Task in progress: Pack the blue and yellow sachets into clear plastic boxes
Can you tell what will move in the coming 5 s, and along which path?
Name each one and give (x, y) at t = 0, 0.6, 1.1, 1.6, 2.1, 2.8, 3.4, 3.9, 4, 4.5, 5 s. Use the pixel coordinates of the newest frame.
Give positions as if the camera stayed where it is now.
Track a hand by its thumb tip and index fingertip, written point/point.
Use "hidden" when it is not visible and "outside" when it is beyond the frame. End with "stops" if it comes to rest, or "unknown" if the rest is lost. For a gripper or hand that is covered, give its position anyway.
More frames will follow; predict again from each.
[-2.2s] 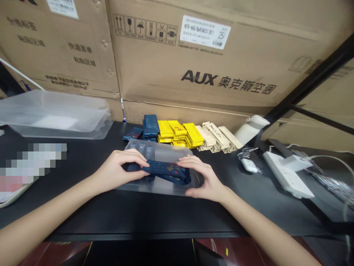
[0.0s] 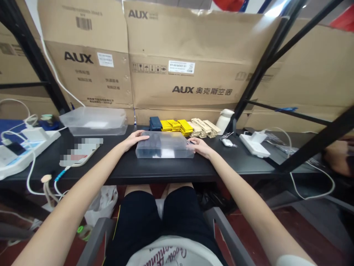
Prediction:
clear plastic box: (165, 145) (163, 149) (162, 152) (168, 151) (174, 151) (165, 149) (166, 148) (165, 148) stops
dark blue sachet: (184, 146) (173, 151) (166, 151) hidden hidden hidden hidden hidden hidden hidden hidden
dark blue sachet: hidden hidden hidden hidden (144, 132) (172, 136) (178, 136) (197, 136) (196, 140) (192, 140) (184, 147)
left hand: (150, 138)/(149, 134) (148, 142)/(150, 134) (147, 143)/(150, 134) (148, 137)/(147, 138) (148, 137)/(147, 131) (166, 140)/(169, 131) (169, 143)/(175, 138) (153, 137)/(151, 129) (150, 139)/(147, 131) stops
right hand: (185, 149)/(187, 144) (183, 154)/(179, 153) (172, 148)/(170, 147) unknown

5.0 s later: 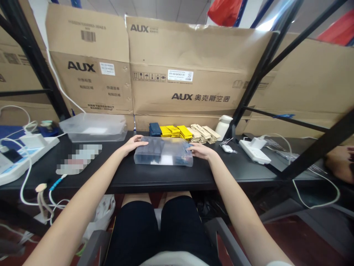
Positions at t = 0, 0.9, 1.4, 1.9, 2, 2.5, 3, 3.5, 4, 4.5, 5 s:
clear plastic box: (163, 151) (160, 152) (160, 152) (157, 153) stops
dark blue sachet: (183, 151) (175, 153) hidden hidden hidden hidden hidden hidden hidden hidden hidden
dark blue sachet: (155, 128) (155, 128) (155, 128) (155, 128) (155, 128) (155, 128) (154, 125) (160, 114) (189, 142) (189, 146) (186, 143)
left hand: (148, 143)/(145, 137) (147, 143)/(145, 138) (147, 143)/(146, 137) (145, 142)/(144, 136) (144, 142)/(144, 135) (142, 141)/(144, 135) (142, 141)/(144, 135) (142, 141)/(144, 135) (143, 136)/(144, 135) stops
right hand: (187, 150)/(185, 146) (178, 153)/(172, 151) (165, 154)/(167, 149) (174, 160)/(168, 156) (180, 160)/(172, 159) (165, 128)/(162, 128) (161, 133)/(156, 133) (170, 124)/(166, 116) (194, 136)/(196, 137) (192, 142)/(195, 142) (189, 142)/(195, 142)

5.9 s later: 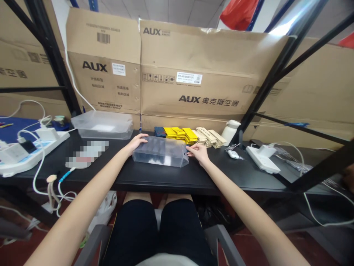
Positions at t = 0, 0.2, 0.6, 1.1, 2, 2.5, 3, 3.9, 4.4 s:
right hand: (185, 147)/(190, 149) (186, 148)/(188, 147) (186, 148)/(187, 148) (185, 153)/(185, 152) (185, 149)/(185, 149) (183, 152)/(187, 158) (184, 161)/(181, 155) (179, 164)/(177, 149) (178, 161)/(176, 150)

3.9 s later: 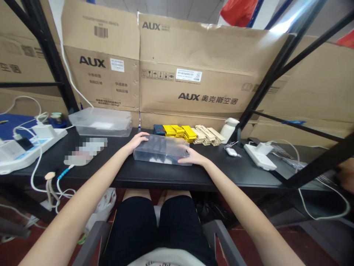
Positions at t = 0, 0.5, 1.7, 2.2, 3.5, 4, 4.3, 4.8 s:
dark blue sachet: (159, 129) (159, 129) (159, 129) (159, 129) (159, 129) (156, 128) (156, 129) (180, 119)
right hand: (178, 162)/(176, 146) (177, 159)/(175, 148) (178, 152)/(180, 141) (175, 151)/(179, 156) (173, 126)/(170, 125) (160, 134)/(155, 131) (157, 128)/(151, 127) (181, 127)/(179, 119)

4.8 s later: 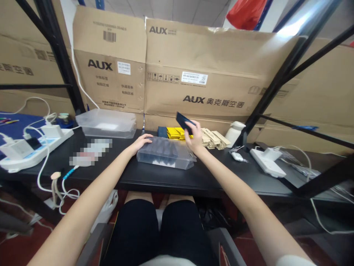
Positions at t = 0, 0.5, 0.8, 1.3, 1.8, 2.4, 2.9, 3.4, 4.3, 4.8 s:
dark blue sachet: (185, 123) (198, 148) (197, 148) (195, 155) (193, 157) (195, 158) (197, 161) (200, 164) stops
right hand: (186, 131)/(184, 123) (202, 143)/(201, 142) (201, 143)/(200, 141) (194, 154)/(193, 150) (190, 153)/(188, 151) (192, 148)/(193, 154) (182, 160)/(176, 143) (177, 153)/(174, 144) (183, 152)/(179, 146) (184, 148)/(187, 149)

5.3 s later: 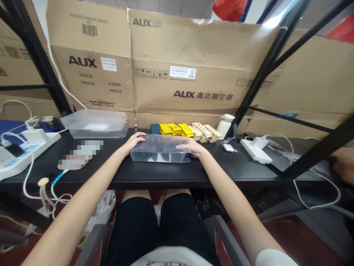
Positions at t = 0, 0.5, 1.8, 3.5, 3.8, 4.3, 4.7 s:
dark blue sachet: (190, 155) (190, 155) (190, 155) (190, 155) (190, 155) (192, 150) (197, 152)
left hand: (145, 139)/(146, 136) (145, 139)/(145, 135) (148, 141)/(149, 137) (147, 140)/(148, 136) (145, 137)/(145, 135) (143, 135)/(142, 133) (139, 132)/(138, 131)
right hand: (177, 147)/(174, 140) (178, 135)/(181, 140) (168, 143)/(169, 145) (172, 143)/(169, 143) (176, 140)/(174, 139) (183, 142)/(184, 139) (189, 153)/(187, 143)

